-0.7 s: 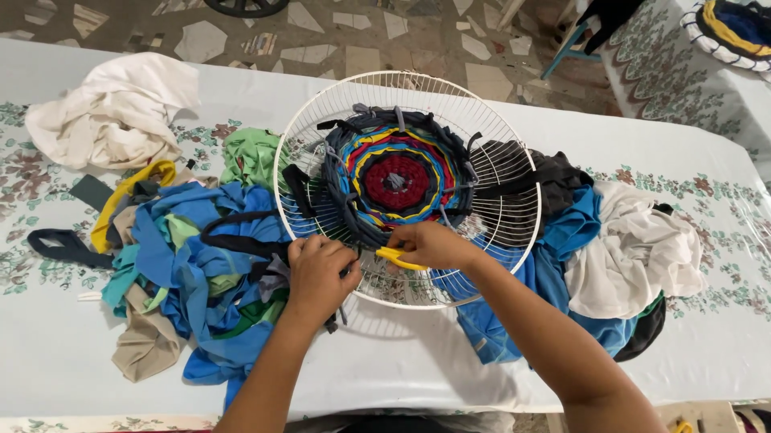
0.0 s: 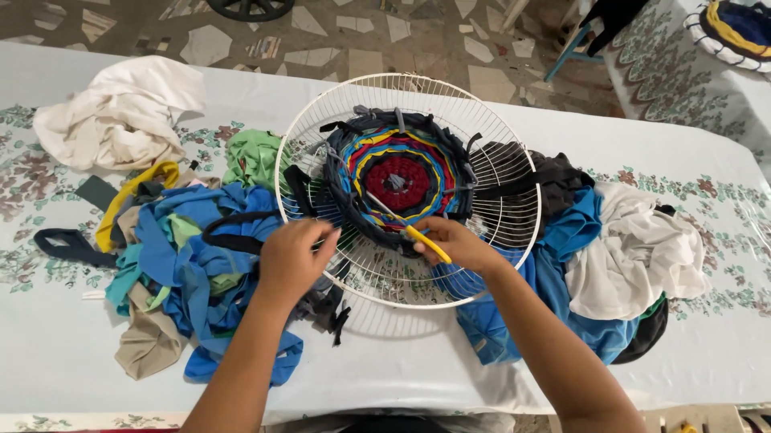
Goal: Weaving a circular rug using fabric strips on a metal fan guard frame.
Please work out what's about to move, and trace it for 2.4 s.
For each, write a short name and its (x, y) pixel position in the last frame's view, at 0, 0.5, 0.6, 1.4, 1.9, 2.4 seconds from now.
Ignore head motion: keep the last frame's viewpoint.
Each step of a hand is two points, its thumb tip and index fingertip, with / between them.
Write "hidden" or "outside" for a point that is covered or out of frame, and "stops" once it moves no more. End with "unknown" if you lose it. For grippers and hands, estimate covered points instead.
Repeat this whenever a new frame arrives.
yellow-handled scissors: (411, 231) (410, 213) (411, 210) (405, 224) (403, 221) (395, 238)
left hand: (338, 234)/(327, 236) (353, 202)/(345, 198) (355, 203)/(349, 195) (335, 214)/(334, 206) (328, 193)/(328, 193) (329, 231)/(328, 224)
right hand: (415, 251)/(407, 238) (413, 226)/(414, 211) (413, 224)/(413, 211) (405, 240)/(403, 222) (405, 234)/(400, 218) (406, 253)/(403, 229)

